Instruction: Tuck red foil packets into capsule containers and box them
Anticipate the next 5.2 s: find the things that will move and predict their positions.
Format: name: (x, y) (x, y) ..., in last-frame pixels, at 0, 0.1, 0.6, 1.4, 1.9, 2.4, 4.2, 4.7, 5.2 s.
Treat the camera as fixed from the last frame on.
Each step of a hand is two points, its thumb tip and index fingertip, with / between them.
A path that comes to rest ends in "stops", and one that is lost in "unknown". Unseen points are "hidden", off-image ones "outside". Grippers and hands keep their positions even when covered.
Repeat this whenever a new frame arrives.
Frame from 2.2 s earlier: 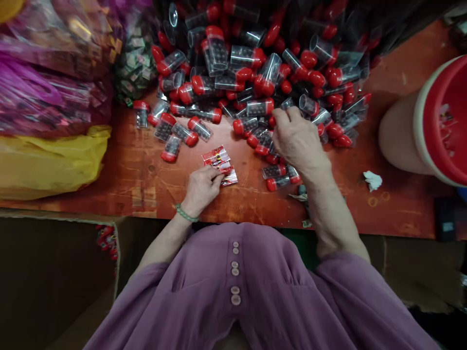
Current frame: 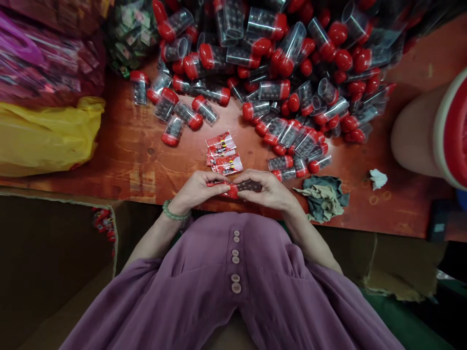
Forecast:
clear capsule container with red cap: (244, 188) (243, 185) (239, 181) (232, 176) (230, 173) (229, 176) hidden hidden hidden
red foil packet: (221, 185) (220, 184) (217, 179) (213, 167) (214, 159) (216, 157) hidden hidden hidden
left hand: (232, 188)/(232, 185) (225, 187)/(230, 178) (230, 183)/(227, 182) (225, 174)/(222, 171) (228, 171)/(227, 169) (229, 167)/(230, 167) unknown
right hand: (237, 194)/(233, 188) (237, 192)/(235, 183) (232, 185)/(232, 177) (229, 185)/(226, 177) (230, 182)/(226, 181) (235, 181)/(229, 185) (231, 174)/(232, 161) (233, 170)/(226, 166) (322, 194)/(324, 185)

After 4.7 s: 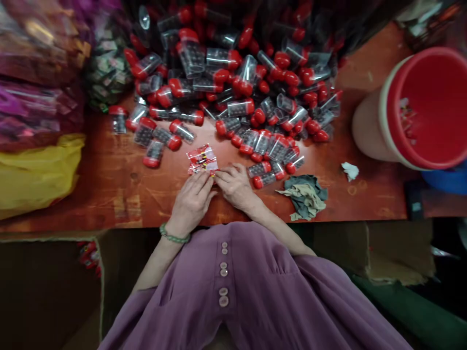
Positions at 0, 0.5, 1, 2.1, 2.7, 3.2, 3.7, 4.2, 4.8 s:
clear capsule container with red cap: hidden hidden hidden (232, 185) (231, 196) (227, 201) (225, 193) (220, 190) (215, 187)
red foil packet: (205, 168) (205, 168) (208, 172) (208, 188) (211, 195) (211, 205) (204, 195) (198, 185) (192, 182)
left hand: (211, 192)/(216, 179) (209, 180)/(209, 180) (209, 174)/(208, 178) (212, 191)/(211, 191) (215, 198)/(215, 197) (221, 208)/(223, 204) (205, 201)/(216, 198) (210, 189)/(211, 193) (206, 185)/(207, 184)
right hand: (216, 183)/(209, 180) (302, 193)/(303, 184) (281, 160)/(292, 155) (232, 191)/(225, 181) (233, 201)/(224, 195) (228, 205)/(215, 197) (222, 197)/(214, 190) (215, 194)/(209, 181) (208, 193)/(205, 180)

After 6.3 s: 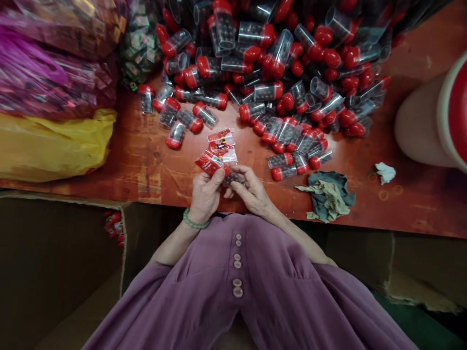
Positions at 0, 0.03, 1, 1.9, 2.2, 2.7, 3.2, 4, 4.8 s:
clear capsule container with red cap: (176, 134) (176, 134) (176, 134) (176, 134) (172, 138) (246, 142) (246, 167) (244, 182) (243, 182)
red foil packet: hidden hidden (219, 163) hidden hidden (220, 156) (226, 160) (227, 180) (226, 178)
right hand: (231, 183)/(229, 170) (231, 184)/(230, 170) (233, 168)/(228, 159) (193, 140)/(186, 140) (171, 137)/(170, 142) (242, 149)/(235, 129) (249, 173)/(237, 161) (244, 187)/(232, 175) (235, 187)/(224, 175)

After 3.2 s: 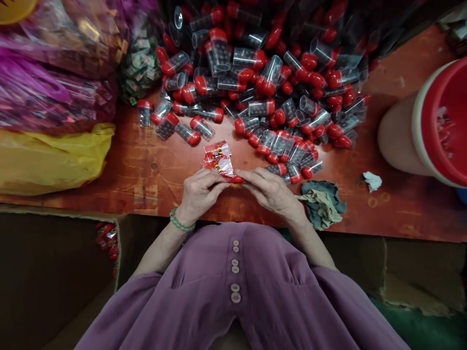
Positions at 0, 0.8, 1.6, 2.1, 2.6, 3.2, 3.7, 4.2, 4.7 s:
clear capsule container with red cap: (242, 179) (240, 193) (239, 193) (240, 186) (239, 187) (235, 183) (232, 184) stops
red foil packet: (223, 172) (224, 191) (223, 189) (218, 183) (219, 177) (216, 171) (212, 170) (214, 165) (209, 165)
left hand: (230, 183)/(227, 184) (234, 195)/(234, 191) (237, 190)/(234, 177) (222, 186)/(226, 185) (231, 185)/(234, 190) (227, 177)/(228, 180) (226, 177)/(225, 177) (226, 175)/(225, 174) (223, 174)/(221, 170)
right hand: (246, 185)/(233, 173) (240, 198)/(229, 186) (232, 198)/(221, 187) (236, 188)/(228, 179) (235, 187)/(231, 176) (230, 186)/(229, 174) (228, 191)/(226, 175) (226, 188)/(226, 171) (228, 186)/(228, 180)

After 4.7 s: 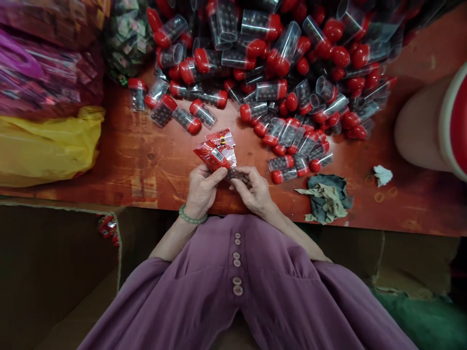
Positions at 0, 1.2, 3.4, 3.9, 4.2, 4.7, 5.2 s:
clear capsule container with red cap: (285, 175) (285, 175) (285, 175) (283, 177) (283, 178) (275, 174) (257, 169)
left hand: (227, 167)/(224, 163) (225, 166)/(228, 164) (224, 250)/(229, 246) (219, 174)/(227, 161) (220, 166)/(226, 163) (223, 161)/(223, 164) (219, 168)/(219, 176)
right hand: (232, 180)/(231, 173) (230, 177)/(230, 169) (231, 172)/(224, 171) (255, 176)/(251, 170) (284, 183)/(283, 169) (269, 180)/(265, 172) (254, 174)/(250, 166)

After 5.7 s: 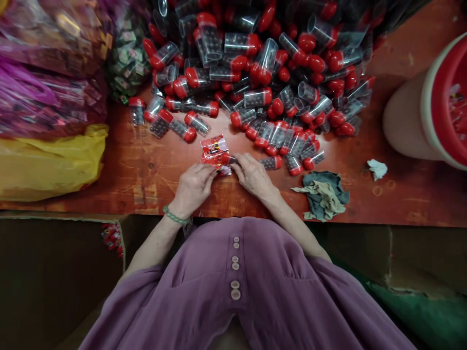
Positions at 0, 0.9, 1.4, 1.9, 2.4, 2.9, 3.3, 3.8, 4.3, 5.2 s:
clear capsule container with red cap: (233, 160) (233, 190) (232, 194) (221, 195) (225, 191) (228, 178) (217, 176) (214, 172) (208, 167) (203, 159)
red foil packet: (222, 169) (226, 190) (225, 195) (219, 198) (221, 194) (211, 175) (207, 167) (208, 166) (206, 166) (204, 159)
left hand: (216, 173)/(219, 171) (226, 193)/(222, 195) (227, 194)/(224, 197) (231, 205)/(231, 198) (232, 199)/(231, 201) (221, 186)/(224, 184) (218, 180)/(215, 175) (224, 180)/(224, 177) (219, 170)/(218, 166) (215, 163)/(220, 163)
right hand: (232, 165)/(228, 157) (244, 196)/(235, 187) (243, 199)/(234, 190) (237, 200)/(225, 194) (234, 195)/(223, 188) (230, 181)/(225, 170) (227, 189)/(218, 168) (228, 182)/(221, 161) (226, 185)/(218, 159) (222, 180)/(221, 166)

